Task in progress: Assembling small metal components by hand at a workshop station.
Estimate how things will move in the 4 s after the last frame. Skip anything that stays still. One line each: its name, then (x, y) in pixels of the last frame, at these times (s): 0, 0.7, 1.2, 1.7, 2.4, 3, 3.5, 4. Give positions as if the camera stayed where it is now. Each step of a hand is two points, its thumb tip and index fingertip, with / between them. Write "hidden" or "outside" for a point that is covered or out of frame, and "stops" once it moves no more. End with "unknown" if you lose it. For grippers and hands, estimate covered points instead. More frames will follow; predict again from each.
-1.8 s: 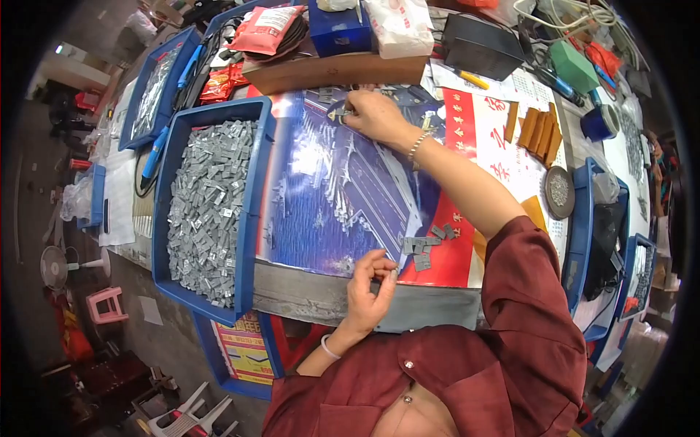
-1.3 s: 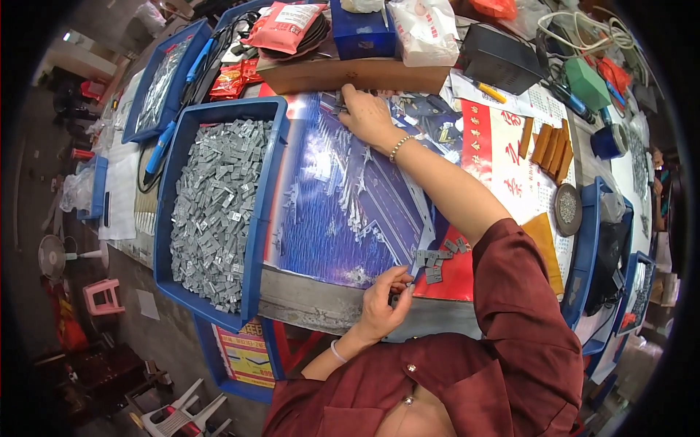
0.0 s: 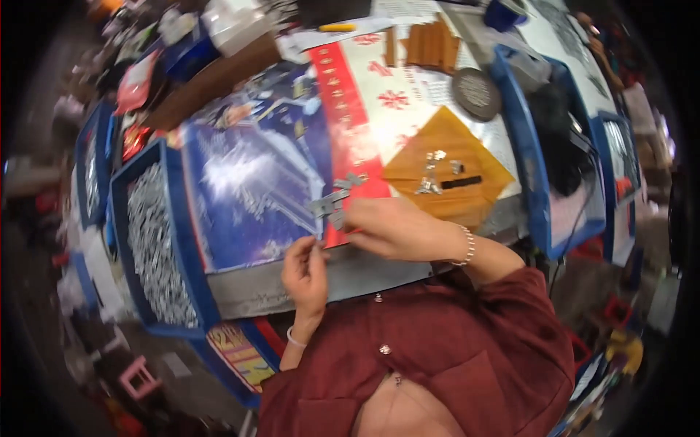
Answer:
tiny silver metal clip: hidden hidden hidden hidden hidden (427, 154) (404, 186) (377, 224)
left hand: (316, 251)/(309, 239) (320, 239)/(320, 227) (334, 245)/(337, 235) (341, 246)/(343, 236) (340, 248)/(343, 238) (358, 244)/(364, 235) (358, 243)/(363, 233) (368, 234)/(371, 224)
right hand: (355, 240)/(353, 230) (401, 174)/(400, 168) (433, 167)/(434, 163) (429, 167)/(431, 162) (421, 156)/(424, 151) (432, 159)/(437, 157) (409, 186)/(401, 178) (385, 220)/(378, 203)

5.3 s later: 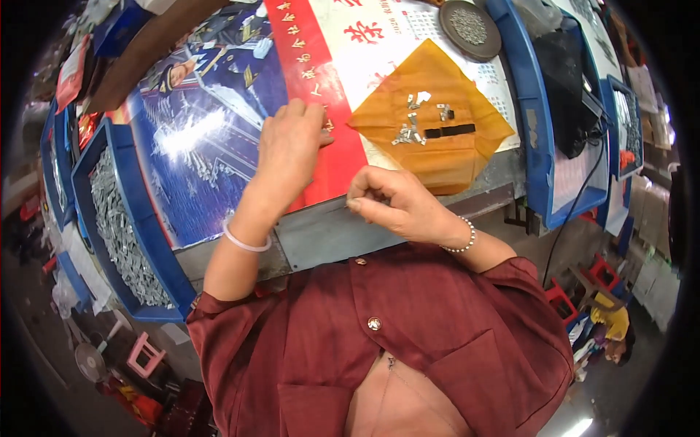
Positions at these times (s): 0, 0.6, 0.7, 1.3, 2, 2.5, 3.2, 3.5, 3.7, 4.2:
small grey rectangular housing: hidden hidden hidden (301, 177) (321, 185) (323, 184) (325, 189) (332, 191) (336, 192) (339, 193)
tiny silver metal clip: (349, 200) (339, 199) (338, 199) (328, 198) (337, 176) hidden hidden hidden hidden hidden
left hand: (325, 137)/(317, 123) (317, 138)/(319, 123) (311, 134)/(310, 123) (292, 181)/(292, 170) (314, 191)/(315, 170) (324, 194)/(309, 164) (332, 197)/(309, 181) (335, 198)/(319, 178) (334, 197)/(320, 175) (340, 201)/(325, 178)
right hand: (353, 206)/(357, 203) (338, 222)/(342, 215) (333, 223)/(339, 214) (332, 199)/(334, 195) (341, 175)/(345, 173) (342, 180)/(347, 173) (334, 178)/(343, 173) (343, 182)/(348, 178) (348, 179)/(341, 176) (354, 190)/(341, 178)

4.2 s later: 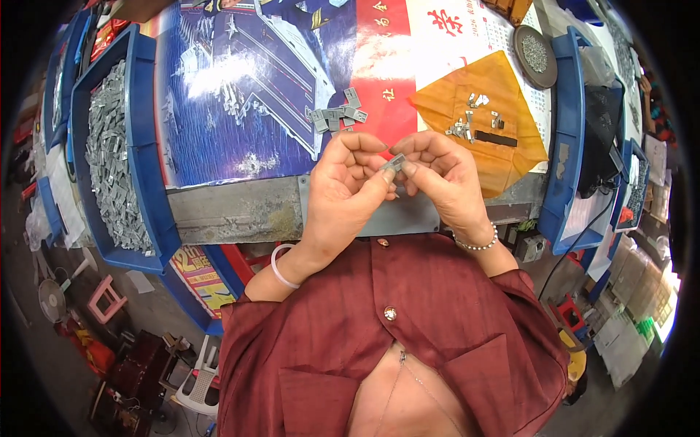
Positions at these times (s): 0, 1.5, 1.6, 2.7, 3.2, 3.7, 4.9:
small grey rectangular housing: (395, 164) (388, 176) (388, 177) (369, 173) (245, 12) (209, 5) hidden
left hand: (389, 173)/(378, 144) (382, 183)/(370, 136) (383, 184)/(370, 135) (361, 175)/(351, 127) (278, 182)/(257, 168) (298, 185)/(276, 168) (254, 187)/(244, 178)
right hand: (406, 165)/(394, 149) (404, 178)/(395, 156) (401, 181)/(391, 161) (392, 179)/(380, 162) (250, 14)/(250, 3) (216, 10)/outside (304, 134)/(298, 121)

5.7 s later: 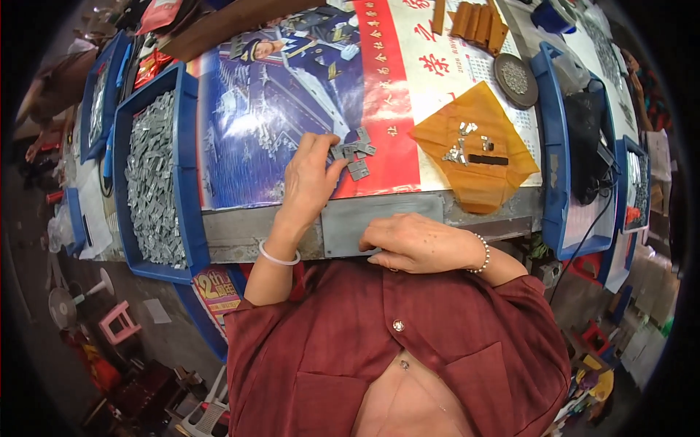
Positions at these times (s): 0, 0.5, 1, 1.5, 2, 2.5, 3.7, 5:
small grey rectangular housing: (337, 152) (334, 166) (331, 185) (351, 180) (366, 179) (368, 186) (388, 188) (398, 180)
tiny silver metal clip: hidden hidden hidden hidden (460, 125) hidden (397, 171) hidden
left hand: (343, 162)/(335, 139) (300, 159)/(295, 155) (317, 181)/(312, 170) (351, 183)/(356, 178) (362, 183)/(361, 169) (363, 183)/(365, 175) (383, 179)/(383, 176) (388, 187)/(383, 162)
right hand: (376, 263)/(370, 247) (333, 225)/(337, 208) (346, 200)/(347, 180) (412, 175)/(409, 163) (465, 132)/(472, 128) (453, 132)/(460, 131) (404, 176)/(402, 173) (409, 180)/(413, 180)

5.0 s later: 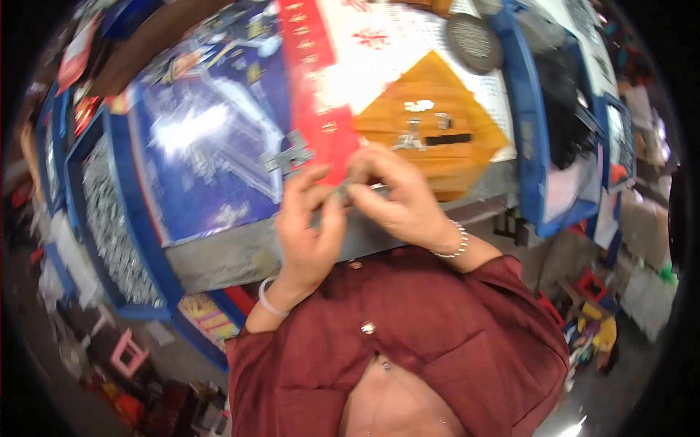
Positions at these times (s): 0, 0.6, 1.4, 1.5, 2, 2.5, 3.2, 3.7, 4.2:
small grey rectangular housing: (342, 191) (336, 200) (336, 193) (338, 193) (355, 187) (356, 191) (352, 190) (351, 198) (318, 188)
left hand: (333, 200)/(323, 173) (333, 206)/(313, 184) (333, 197)/(318, 174) (335, 198)/(322, 175) (343, 195)/(334, 164) (346, 200)/(337, 168) (340, 198)/(335, 168) (338, 203)/(331, 167) (304, 193)/(293, 161)
right hand: (354, 190)/(359, 189) (344, 189)/(347, 182) (344, 184)/(351, 173) (348, 183)/(354, 173) (359, 170)/(357, 165) (365, 189)/(357, 172) (358, 188)/(353, 176) (369, 207)/(362, 185) (341, 186)/(326, 173)

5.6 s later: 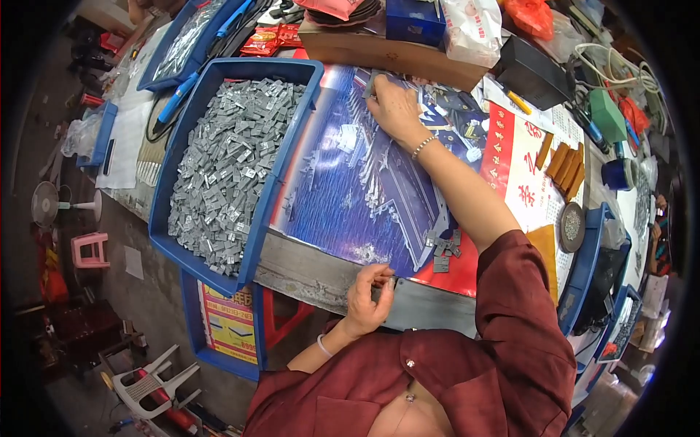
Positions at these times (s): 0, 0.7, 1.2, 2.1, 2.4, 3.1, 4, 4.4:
small grey rectangular housing: hidden hidden (427, 238) (405, 234) (421, 252) (462, 300) (455, 306) (466, 302)
left hand: (391, 283)/(383, 265) (288, 243)/(285, 232) (422, 242)/(434, 225) (414, 244)/(404, 235) (426, 261)/(419, 256) (459, 301)/(462, 288) (458, 301)/(453, 297) (469, 296)/(468, 286)
right hand: (372, 98)/(379, 92) (436, 236)/(440, 227) (472, 299)/(475, 293) (441, 309)/(445, 301) (441, 302)/(447, 289) (520, 268)/(524, 262) (525, 262)/(528, 262) (485, 295)/(485, 288)

